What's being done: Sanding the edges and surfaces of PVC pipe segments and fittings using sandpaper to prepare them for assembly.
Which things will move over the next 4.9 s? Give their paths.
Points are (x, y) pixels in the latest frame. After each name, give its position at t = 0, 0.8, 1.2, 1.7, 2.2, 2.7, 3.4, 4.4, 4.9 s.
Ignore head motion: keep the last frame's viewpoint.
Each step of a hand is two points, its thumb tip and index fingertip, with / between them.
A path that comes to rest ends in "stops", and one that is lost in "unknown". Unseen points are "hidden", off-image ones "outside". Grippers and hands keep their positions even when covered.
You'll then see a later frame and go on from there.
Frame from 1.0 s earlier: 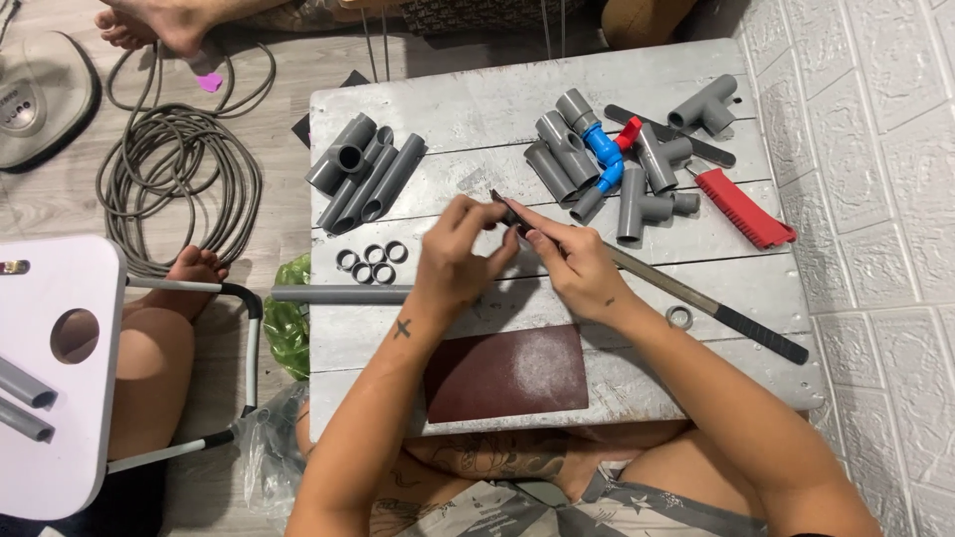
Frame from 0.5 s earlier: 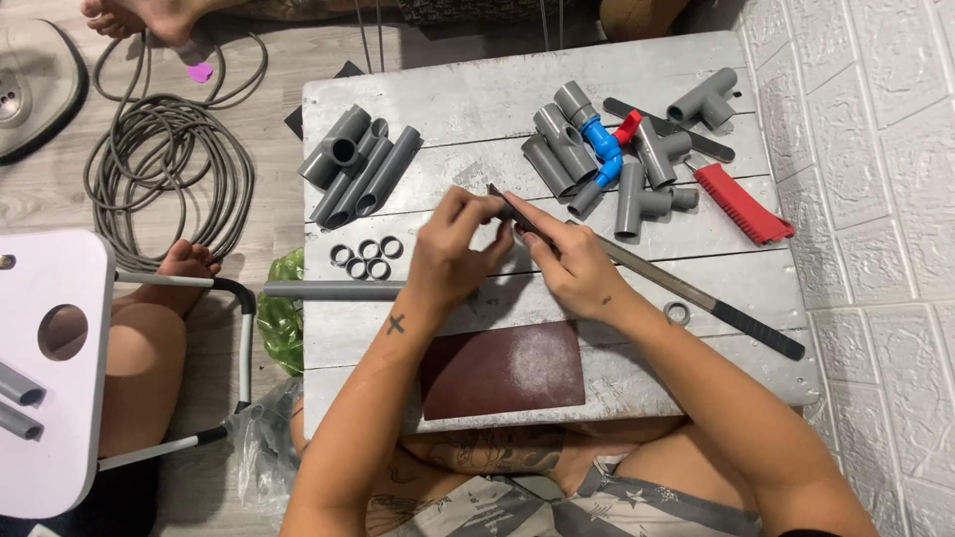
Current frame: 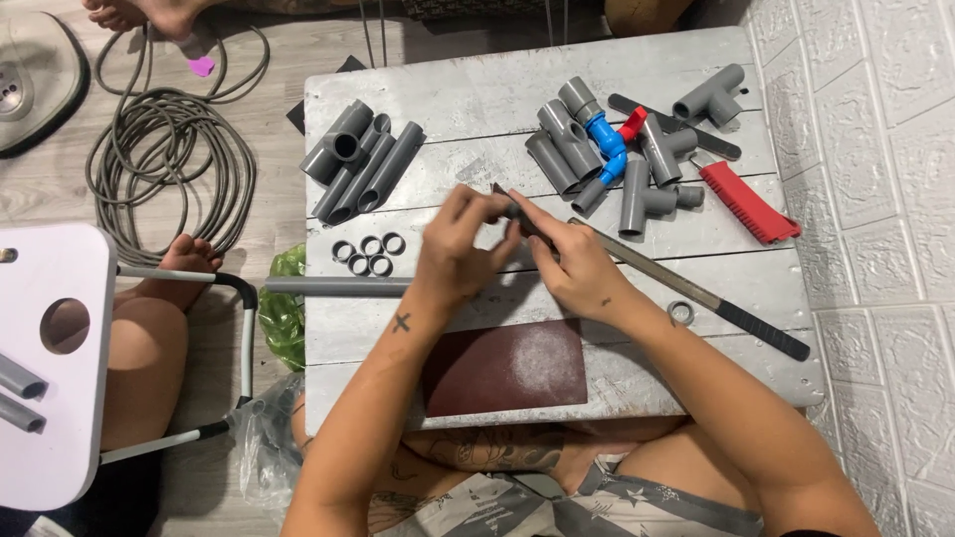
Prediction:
small gray PVC ring: (512, 212) (522, 219) (521, 229) (503, 210) (524, 223) (524, 211) (518, 213) (522, 221) (529, 225)
left hand: (506, 213)/(503, 206) (521, 219)/(517, 213) (519, 226)/(518, 216) (515, 225)/(509, 214) (522, 228)/(515, 212) (526, 219)/(518, 205) (523, 226)/(508, 203) (529, 229)/(518, 204) (529, 232)/(518, 209)
right hand: (542, 241)/(510, 197) (549, 241)/(515, 190) (549, 242)/(515, 193) (540, 251)/(509, 192) (543, 224)/(517, 195) (538, 218)/(506, 182) (538, 233)/(507, 184) (541, 254)/(518, 190) (537, 255)/(515, 189)

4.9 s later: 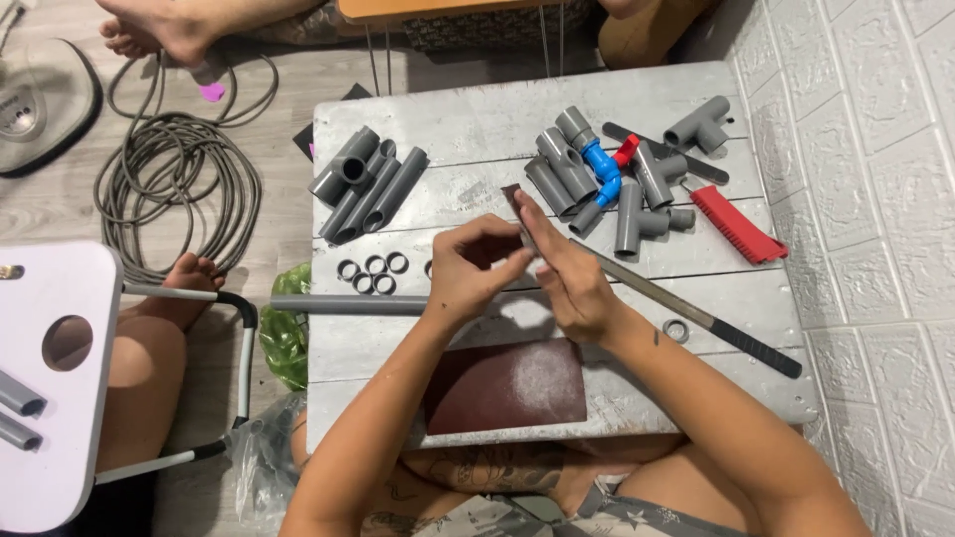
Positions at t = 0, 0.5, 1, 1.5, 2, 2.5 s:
small gray PVC ring: (528, 242) (521, 235) (504, 244) (523, 250) (533, 250) (510, 231)
left hand: (528, 248)/(518, 226) (529, 250)/(519, 236) (527, 250)/(518, 243) (527, 257)/(517, 246) (529, 262)/(520, 244) (502, 241)/(503, 214)
right hand: (536, 270)/(516, 208) (535, 275)/(514, 211) (535, 291)/(512, 223) (533, 288)/(511, 220) (542, 261)/(517, 202) (558, 261)/(537, 203)

